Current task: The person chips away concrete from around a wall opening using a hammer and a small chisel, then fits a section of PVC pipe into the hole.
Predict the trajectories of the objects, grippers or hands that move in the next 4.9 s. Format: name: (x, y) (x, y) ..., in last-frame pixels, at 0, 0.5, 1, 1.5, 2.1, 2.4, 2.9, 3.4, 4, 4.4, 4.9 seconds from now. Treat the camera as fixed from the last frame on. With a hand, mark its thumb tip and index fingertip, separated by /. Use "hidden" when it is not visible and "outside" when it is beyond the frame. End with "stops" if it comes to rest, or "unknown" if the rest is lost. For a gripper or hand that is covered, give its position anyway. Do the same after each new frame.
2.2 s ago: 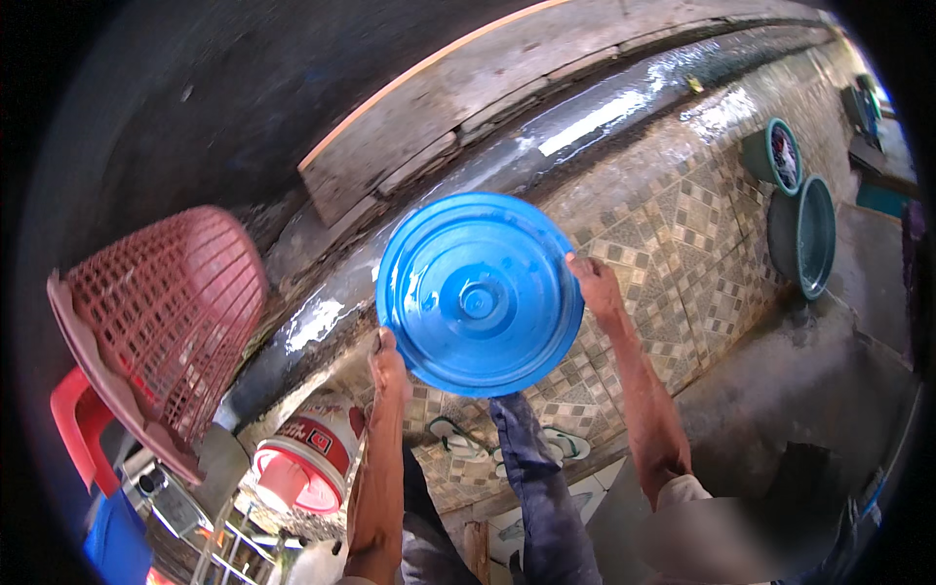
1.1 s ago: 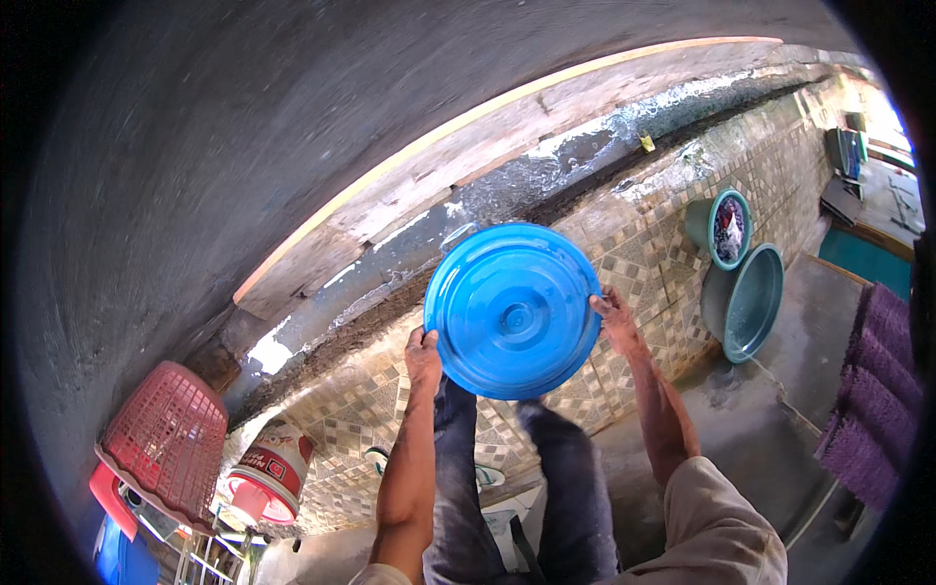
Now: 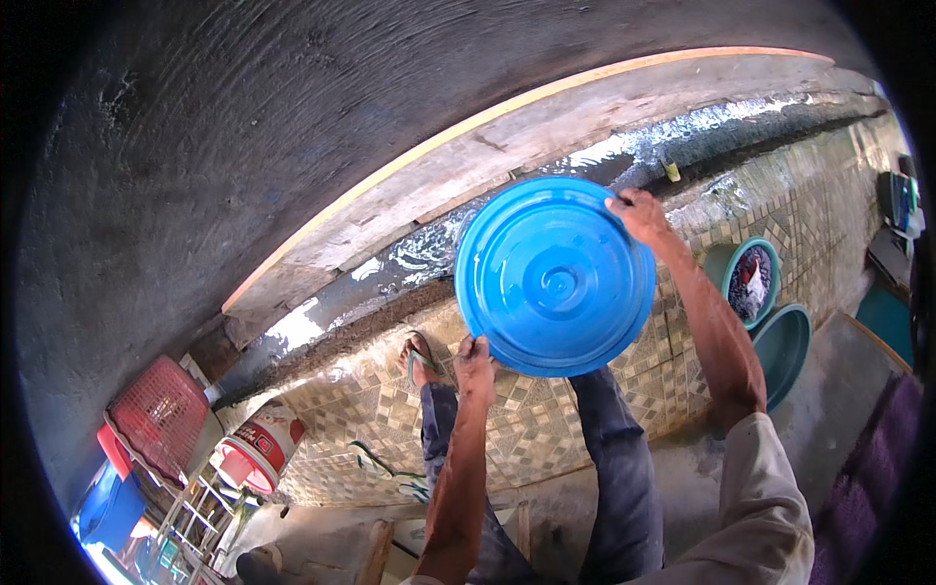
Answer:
blue bucket with lid: (554, 278) (567, 256) (595, 236) stops
white bucket with red lid: (260, 448) (260, 448) (260, 448) (260, 448) (260, 448) (260, 448) (258, 441) (264, 441) (319, 431) (376, 428) (418, 417)
pink plastic dipper: (237, 467) (237, 467) (237, 467) (237, 467) (237, 467) (237, 467) (236, 455) (241, 453) (295, 438) (363, 437) (408, 438)
left hand: (482, 335)/(486, 330) (498, 313)/(501, 309) (509, 351)/(509, 348) (436, 483)/(423, 474) (410, 516)/(390, 513) (409, 515)/(402, 517) (397, 518)/(399, 517) (403, 520)/(404, 519) (395, 519)/(393, 516) (319, 460)/(326, 449) (352, 420)/(368, 419)
right hand: (609, 200)/(624, 196) (611, 174)/(623, 169) (704, 256)/(699, 239) (605, 391)/(610, 386) (324, 445)/(333, 443) (273, 455)/(282, 444) (264, 439)/(269, 431) (279, 440)/(280, 434) (345, 436)/(343, 423) (414, 439)/(415, 423) (465, 430)/(473, 410)

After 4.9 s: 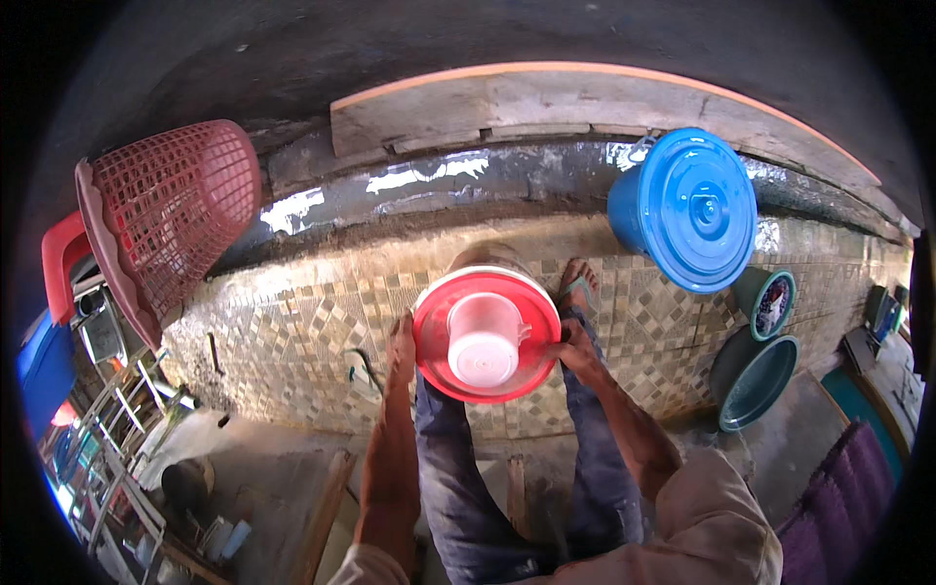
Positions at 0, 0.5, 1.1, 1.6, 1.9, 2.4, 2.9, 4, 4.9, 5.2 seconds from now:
white bucket with red lid: (486, 325) (487, 328) (493, 324) (509, 304) (541, 240) (558, 203) (546, 180) (546, 180) hidden hidden
pink plastic dipper: (484, 342) (498, 340) (484, 372) (502, 354) (534, 283) (546, 224) (575, 199) hidden hidden hidden
left hand: (405, 309)/(417, 315) (403, 308)/(414, 316) (414, 313)/(420, 310) (430, 278)/(434, 283) (451, 203)/(461, 220) (478, 145)/(470, 170) (471, 279)/(464, 274) (398, 457)/(396, 433) (256, 437)/(264, 429) (253, 435)/(263, 427)
right hand: (544, 348)/(554, 330) (516, 372)/(509, 327) (547, 351)/(566, 331) (581, 320)/(577, 322) (621, 248)/(613, 258) (640, 218)/(621, 217) (610, 339)/(613, 342) (290, 382)/(295, 366) (154, 344)/(156, 340) (130, 356)/(129, 352)

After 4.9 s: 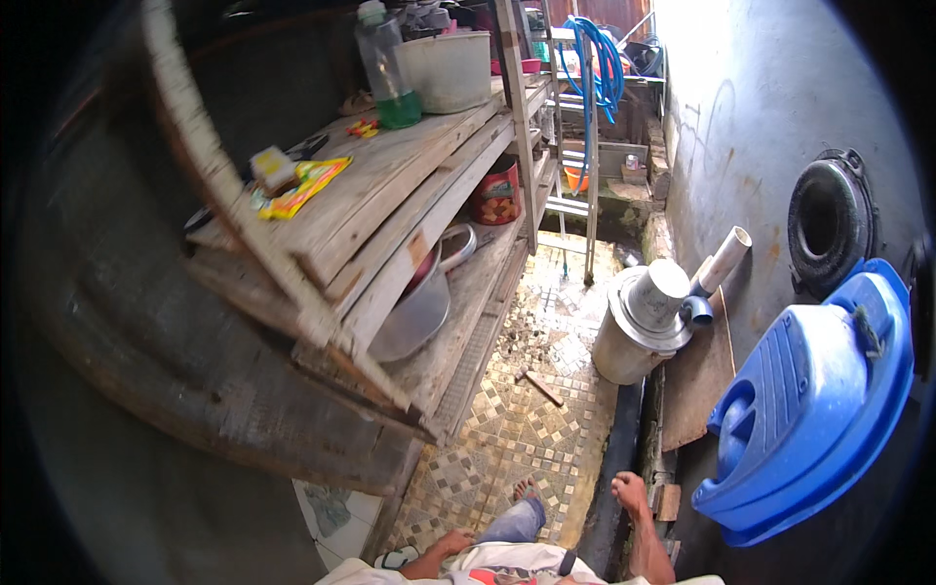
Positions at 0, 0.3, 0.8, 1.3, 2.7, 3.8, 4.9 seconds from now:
white PVC pipe section: (722, 260) (722, 260) (725, 249) (720, 261) (717, 92) (619, 200) (575, 236)
grey PVC tee fitting: (698, 307) (698, 307) (701, 297) (696, 307) (613, 90) (637, 306) (613, 335)
left hand: (476, 540)/(474, 534) (473, 517)/(471, 516) (499, 486)/(496, 484) (509, 463)/(507, 465) (554, 399)/(548, 396) (634, 270)/(604, 234) (599, 239)/(580, 223)
right hand: (614, 484)/(614, 481) (628, 410)/(631, 407) (728, 255)/(750, 240) (729, 263)/(739, 262) (765, 125)/(768, 116) (654, 199)/(646, 176) (632, 302)/(626, 298)

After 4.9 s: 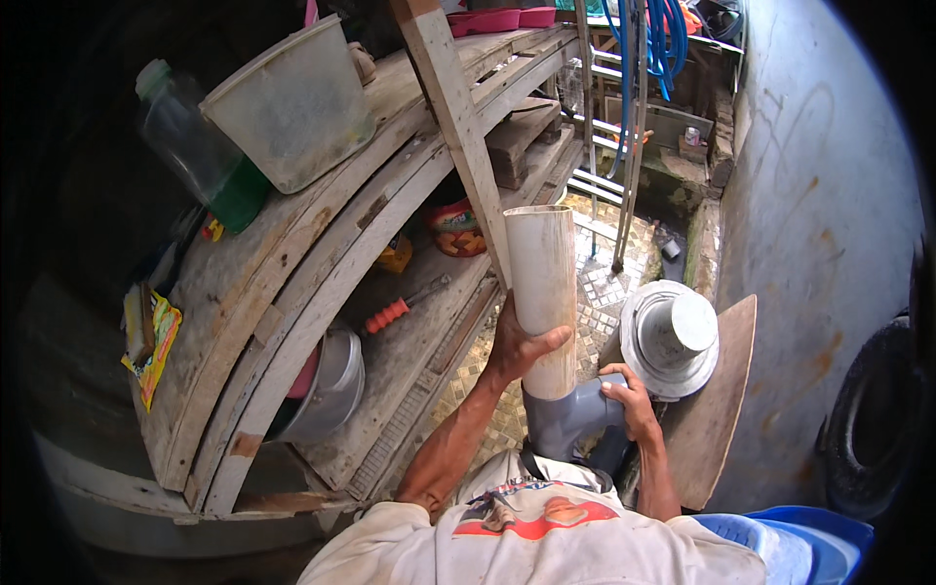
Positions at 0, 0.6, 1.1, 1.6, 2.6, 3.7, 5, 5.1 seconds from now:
white PVC pipe section: (544, 300) (581, 293) (549, 298) (552, 297) (549, 301) (584, 322) (513, 389) (516, 386)
grey PVC tee fitting: (573, 417) (588, 406) (587, 409) (592, 412) (597, 408) (645, 415) (476, 14) (478, 15)
left hand: (565, 327)/(552, 285) (595, 335)/(569, 280) (574, 319)/(560, 282) (582, 318)/(569, 278) (587, 328)/(568, 283) (608, 298)/(558, 245) (528, 401)/(490, 375) (530, 397)/(493, 372)
right hand: (609, 386)/(606, 373) (626, 383)/(624, 365) (625, 379)/(621, 364) (629, 384)/(625, 372) (631, 379)/(627, 368) (697, 408)/(686, 404) outside/(506, 8) outside/(505, 14)

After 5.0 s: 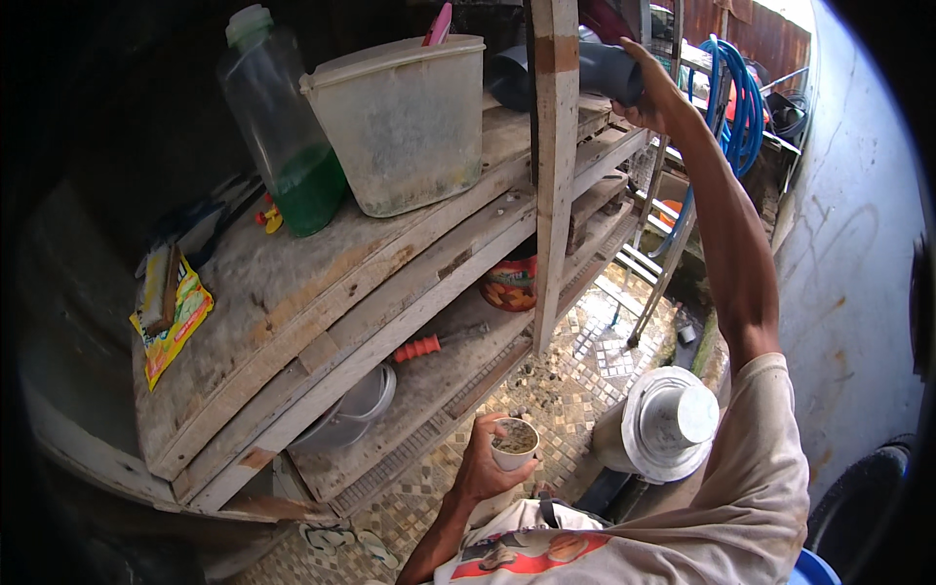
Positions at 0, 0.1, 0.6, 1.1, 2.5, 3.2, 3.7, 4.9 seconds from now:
white PVC pipe section: (513, 443) (517, 441) (515, 435) (516, 409) (439, 313) (468, 311) stops
grey PVC tee fitting: (585, 72) (586, 73) (506, 79) hidden hidden hidden hidden hidden
grey bucket with metal lid and upturned pail: (661, 424) (661, 424) (661, 424) (661, 424) (661, 424) (661, 424) (663, 425) (615, 473)
left hand: (534, 463)/(505, 432) (536, 460)/(508, 429) (536, 454)/(507, 421) (540, 398)/(487, 364) (466, 512)/(464, 495) (460, 539)/(457, 532) (569, 477)/(564, 474) (563, 472)/(562, 469)
right hand: (622, 42)/(613, 74) (608, 43)/(609, 79) (596, 63)/(625, 63) (554, 448)/(546, 377) (448, 366)/(448, 340) (645, 485)/(631, 496) (675, 479)/(670, 484) (599, 531)/(604, 529)

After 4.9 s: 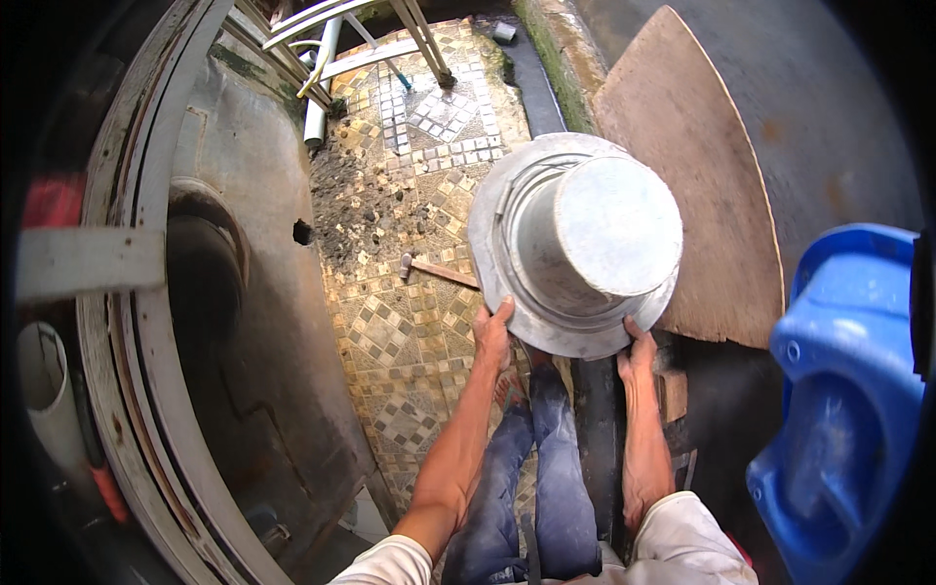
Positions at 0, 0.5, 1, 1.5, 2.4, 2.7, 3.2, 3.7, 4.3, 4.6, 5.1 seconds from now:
grey bucket with metal lid and upturned pail: (575, 244) (570, 359) (571, 471) (565, 526) outside outside (600, 578) stops
left hand: (508, 298)/(506, 291) (483, 378)/(484, 366) (478, 469)/(485, 455) (477, 525)/(484, 515) outside/(532, 584) outside outside/(570, 584) outside/(533, 574) outside/(459, 576) outside/(459, 567) (471, 555)/(463, 533)
right hand: (627, 318)/(630, 306) (599, 412)/(604, 399) (579, 510)/(585, 500) (555, 561)/(562, 551) outside outside outside outside outside outside (593, 556)/(595, 550)

